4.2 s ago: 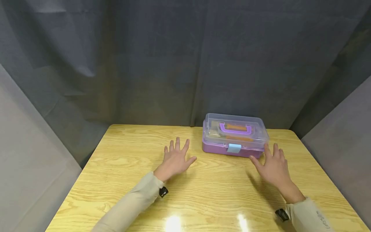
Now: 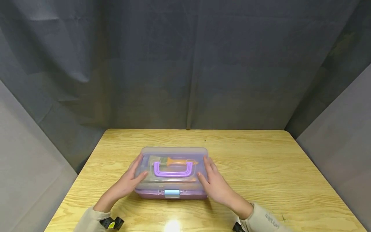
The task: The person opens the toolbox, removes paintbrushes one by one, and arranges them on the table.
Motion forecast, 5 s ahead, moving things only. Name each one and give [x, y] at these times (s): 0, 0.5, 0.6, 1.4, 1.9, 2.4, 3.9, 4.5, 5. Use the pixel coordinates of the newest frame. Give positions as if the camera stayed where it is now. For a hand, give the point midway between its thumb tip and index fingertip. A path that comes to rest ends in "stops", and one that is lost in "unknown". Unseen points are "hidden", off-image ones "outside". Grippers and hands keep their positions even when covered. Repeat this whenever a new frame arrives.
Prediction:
right hand: [206, 162] [202, 167] [202, 167] [186, 209] [179, 203] [177, 197] [175, 202] [186, 202] [209, 182]

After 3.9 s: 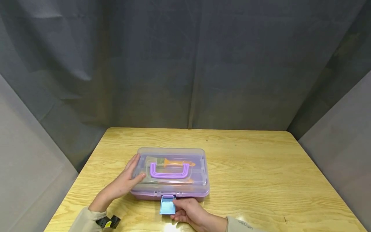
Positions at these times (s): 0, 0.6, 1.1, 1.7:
right hand: [177, 201] [188, 202] [210, 182] [207, 176]

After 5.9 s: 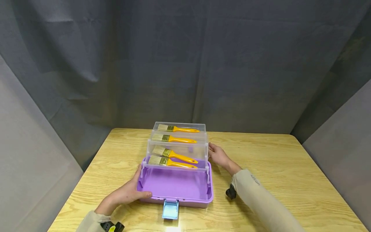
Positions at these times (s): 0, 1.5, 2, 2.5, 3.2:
yellow-handled paintbrush: [175, 155] [175, 156] [174, 154] [172, 151] [182, 149]
right hand: [212, 145] [197, 161] [197, 156] [192, 151] [201, 146]

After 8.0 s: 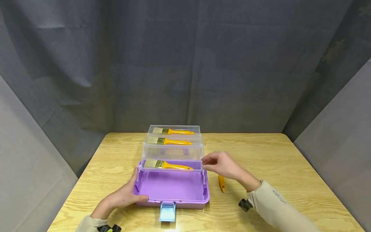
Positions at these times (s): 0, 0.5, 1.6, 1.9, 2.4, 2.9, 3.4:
right hand: [207, 164] [193, 165] [188, 167] [187, 167] [187, 167] [182, 160] [181, 157]

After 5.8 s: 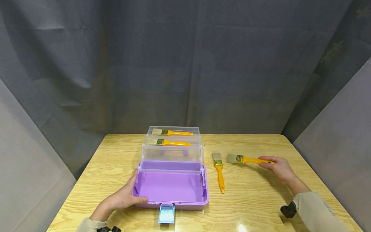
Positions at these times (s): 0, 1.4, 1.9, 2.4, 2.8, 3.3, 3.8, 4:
yellow-handled paintbrush: [250, 160] [235, 172] stops
right hand: [262, 159] [242, 176] [240, 175] [239, 177] [241, 179] [242, 179] [241, 174] [236, 167]

